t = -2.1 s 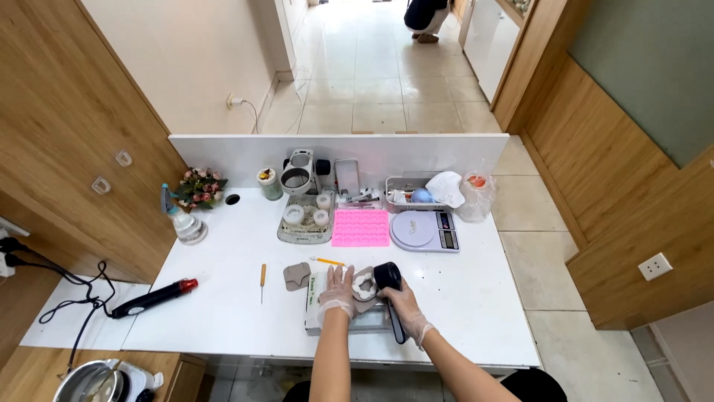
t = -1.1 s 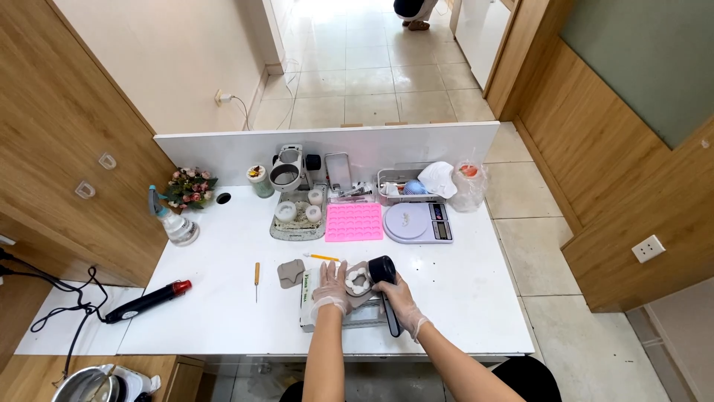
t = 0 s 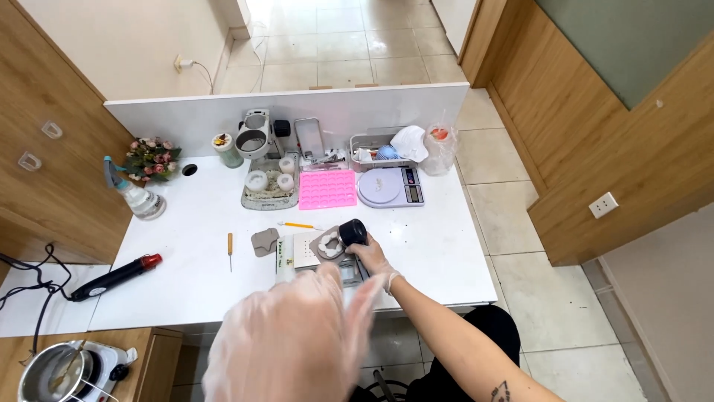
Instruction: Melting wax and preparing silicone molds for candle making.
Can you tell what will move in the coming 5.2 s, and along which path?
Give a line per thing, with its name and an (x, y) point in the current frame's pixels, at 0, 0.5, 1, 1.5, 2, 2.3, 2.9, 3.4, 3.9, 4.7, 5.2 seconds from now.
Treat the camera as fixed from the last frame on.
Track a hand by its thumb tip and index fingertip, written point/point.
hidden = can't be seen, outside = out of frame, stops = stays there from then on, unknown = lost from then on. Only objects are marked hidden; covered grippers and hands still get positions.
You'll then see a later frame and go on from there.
left hand: (376, 280)/(329, 309) (554, 116)/(445, 175) (399, 284)/(386, 261) (329, 275)/(288, 242) (320, 272)/(294, 227) (302, 256)/(298, 229) stops

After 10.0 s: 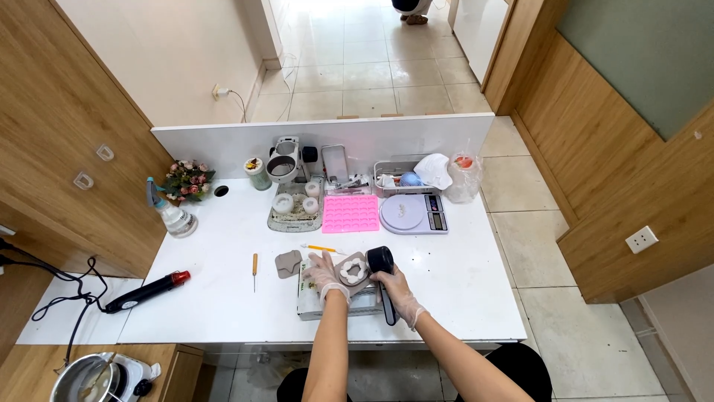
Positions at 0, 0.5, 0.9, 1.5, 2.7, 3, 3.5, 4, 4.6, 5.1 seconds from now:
left hand: (324, 286)/(327, 259) (326, 291)/(328, 262) (320, 298)/(329, 262) (315, 295)/(323, 262) (319, 297)/(325, 262) stops

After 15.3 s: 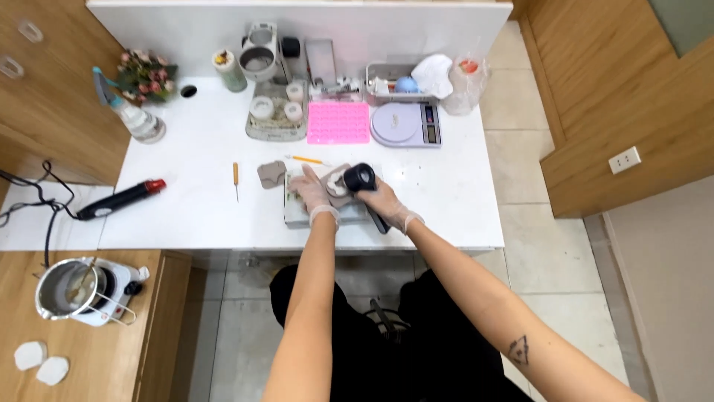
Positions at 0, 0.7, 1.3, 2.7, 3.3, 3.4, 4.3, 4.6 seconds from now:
left hand: (299, 202)/(303, 163) (306, 185)/(300, 162) (325, 214)/(295, 170) (347, 198)/(296, 179) (350, 199)/(305, 182) (351, 200)/(305, 183) (350, 204)/(313, 180) (350, 204)/(319, 181)
right hand: (356, 195)/(358, 181) (353, 188)/(355, 184) (354, 190)/(357, 187) (357, 196)/(357, 195) (361, 197)/(357, 191) (363, 199)/(362, 197) (359, 197)/(360, 195) (360, 196)/(358, 191)

